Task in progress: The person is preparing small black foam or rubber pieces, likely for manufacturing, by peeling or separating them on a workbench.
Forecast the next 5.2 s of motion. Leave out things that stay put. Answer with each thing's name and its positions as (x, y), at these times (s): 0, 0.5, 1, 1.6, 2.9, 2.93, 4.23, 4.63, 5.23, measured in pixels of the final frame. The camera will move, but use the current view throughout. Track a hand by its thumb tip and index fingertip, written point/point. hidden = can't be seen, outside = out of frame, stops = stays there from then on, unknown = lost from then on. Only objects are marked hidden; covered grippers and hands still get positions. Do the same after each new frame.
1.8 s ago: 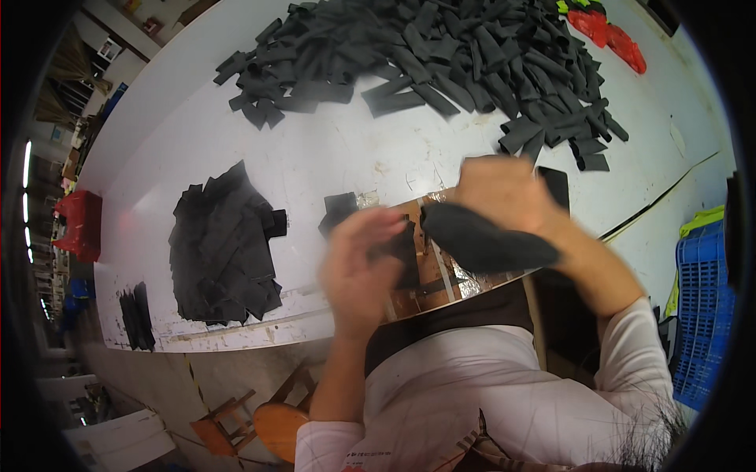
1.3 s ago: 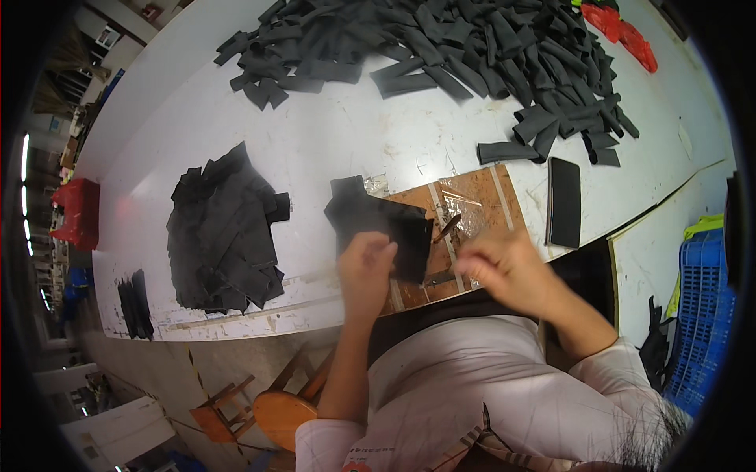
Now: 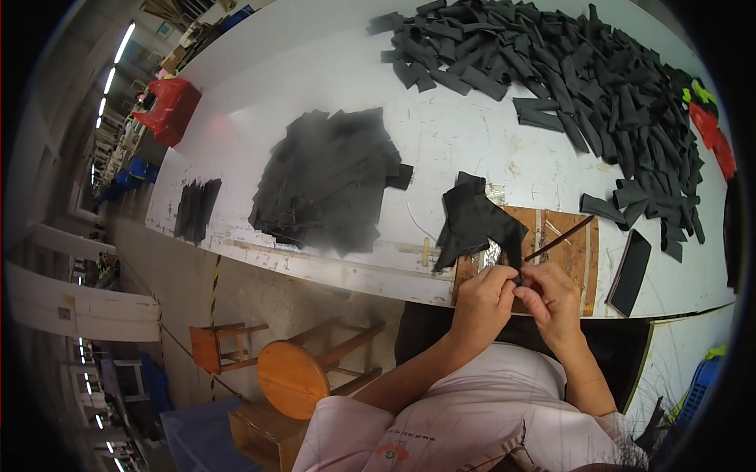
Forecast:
black fabric sleeve: (514, 260) (506, 262) (509, 272) (522, 279) (545, 237) (545, 235) (539, 228) (619, 85) hidden
black fabric sleeve: (501, 224) (501, 224) (501, 224) (501, 224) (501, 224) (501, 224) hidden (519, 229) (520, 263)
left hand: (509, 278)/(509, 270) (509, 284)/(511, 279) (511, 285)/(515, 280) (515, 281)/(516, 266) (532, 232)/(545, 217) (536, 229)/(544, 211) (531, 211)/(543, 208) (512, 212)/(512, 193) (512, 257)/(507, 244)
right hand: (520, 289)/(525, 279) (522, 293)/(522, 281) (525, 296)/(526, 282) (532, 287)/(530, 282) (555, 229)/(550, 243) (552, 228)/(547, 242) (546, 251)/(552, 249) (588, 166)/(595, 163) (526, 288)/(539, 276)

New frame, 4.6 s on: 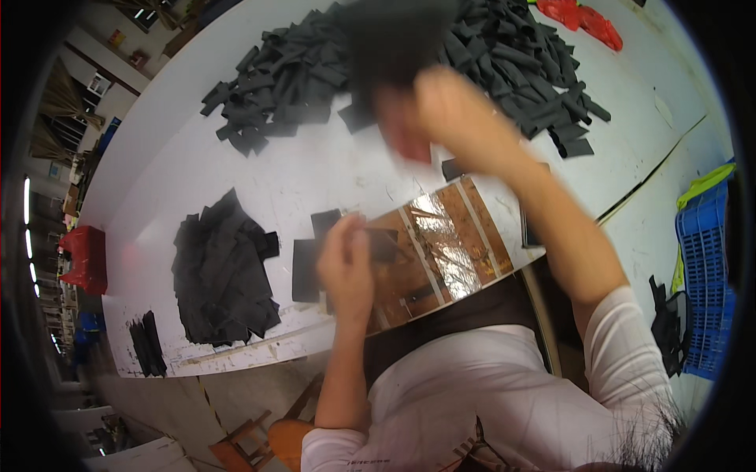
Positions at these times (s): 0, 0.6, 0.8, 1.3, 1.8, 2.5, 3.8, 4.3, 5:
black fabric sleeve: (378, 245) (394, 275) (401, 289) (424, 304) (415, 271) (365, 272) (392, 250) (353, 248) (378, 251)
left hand: (363, 235)/(357, 216) (385, 275)/(375, 265) (400, 299)/(390, 286) (405, 300)/(406, 289) (411, 295)/(407, 291) (353, 294)/(335, 279) (377, 255)/(379, 228) (343, 262)/(339, 245) (339, 251)/(354, 238)
right hand: (397, 157)/(413, 144) (410, 296)/(419, 278) (413, 299)/(421, 287) (432, 311)/(434, 303) (422, 301)/(420, 285) (373, 300)/(374, 307) (403, 238)/(411, 250) (410, 260)/(391, 232) (412, 256)/(411, 247)

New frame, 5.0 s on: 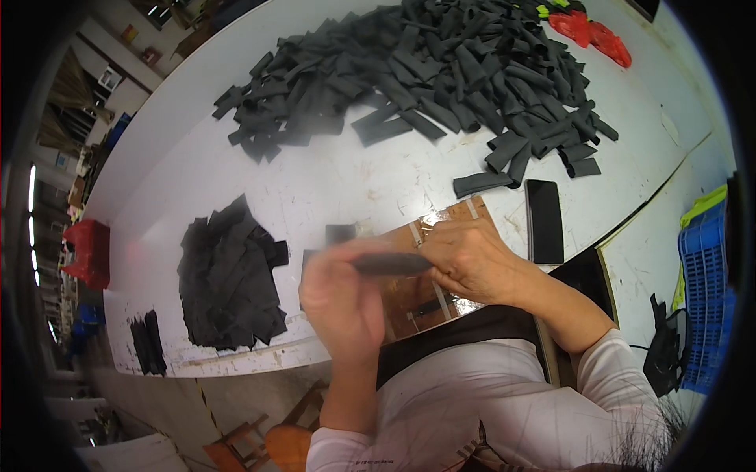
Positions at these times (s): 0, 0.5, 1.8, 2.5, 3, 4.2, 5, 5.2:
black fabric sleeve: (392, 264) (442, 26) hidden hidden hidden hidden hidden hidden
black fabric sleeve: (307, 269) (321, 259) (417, 301) (394, 277) (403, 295) (396, 257) (397, 263) (422, 255)
left hand: (358, 264)/(372, 251) (315, 263)/(300, 253) (403, 313)/(404, 309) (414, 302)/(410, 294) (395, 309)/(389, 291) (359, 266)/(341, 217) (370, 259)/(393, 220) (396, 259)/(400, 225)
right hand: (424, 270)/(423, 261) (432, 68)/(451, 81) (441, 311)/(444, 311) (434, 301)/(435, 295) (417, 304)/(426, 310) (406, 235)/(420, 246) (408, 241)/(421, 258) (415, 237)/(428, 251)

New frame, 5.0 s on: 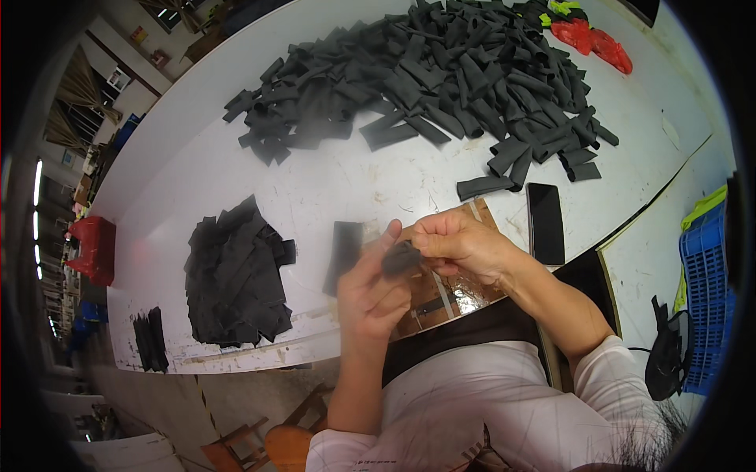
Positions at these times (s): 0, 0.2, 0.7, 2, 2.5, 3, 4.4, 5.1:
black fabric sleeve: (400, 260) (425, 253) (393, 267) (416, 255) (420, 82) hidden hidden hidden
black fabric sleeve: (344, 254) (344, 254) (344, 254) (344, 254) (344, 254) (377, 290) (413, 297) (416, 300)
left hand: (375, 256)/(397, 220) (400, 257)/(404, 225) (381, 266)/(398, 238) (395, 253)/(401, 239) (337, 246)/(328, 238) (353, 278)/(352, 265) (389, 307)/(380, 298) (396, 314)/(401, 311)
right hand: (412, 238)/(424, 255) (418, 236)/(430, 250) (407, 250)/(419, 263) (433, 262)/(423, 252) (413, 164)/(434, 175) (399, 314)/(405, 275) (414, 308)/(416, 300) (434, 310)/(430, 305)

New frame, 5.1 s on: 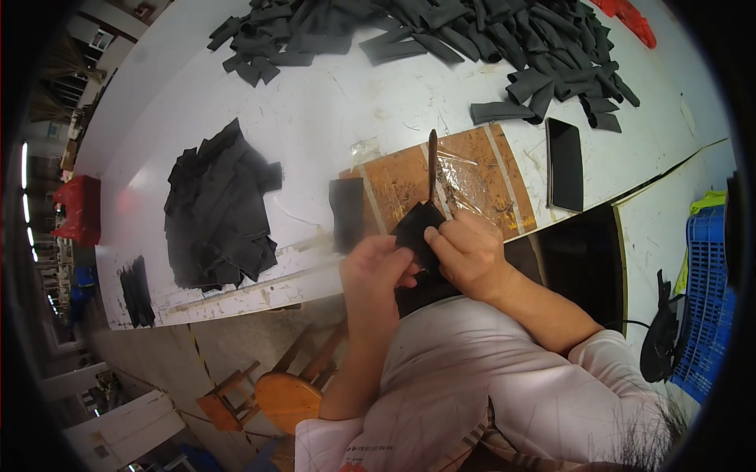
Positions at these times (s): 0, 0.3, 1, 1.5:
black fabric sleeve: (418, 234) (422, 235) (414, 232) (413, 219)
left hand: (398, 247)/(404, 244) (402, 250)/(403, 248) (409, 252)/(405, 245) (408, 255)/(400, 228)
right hand: (443, 245)/(439, 239) (439, 244)/(440, 243) (422, 258)/(420, 245) (427, 245)/(428, 247)

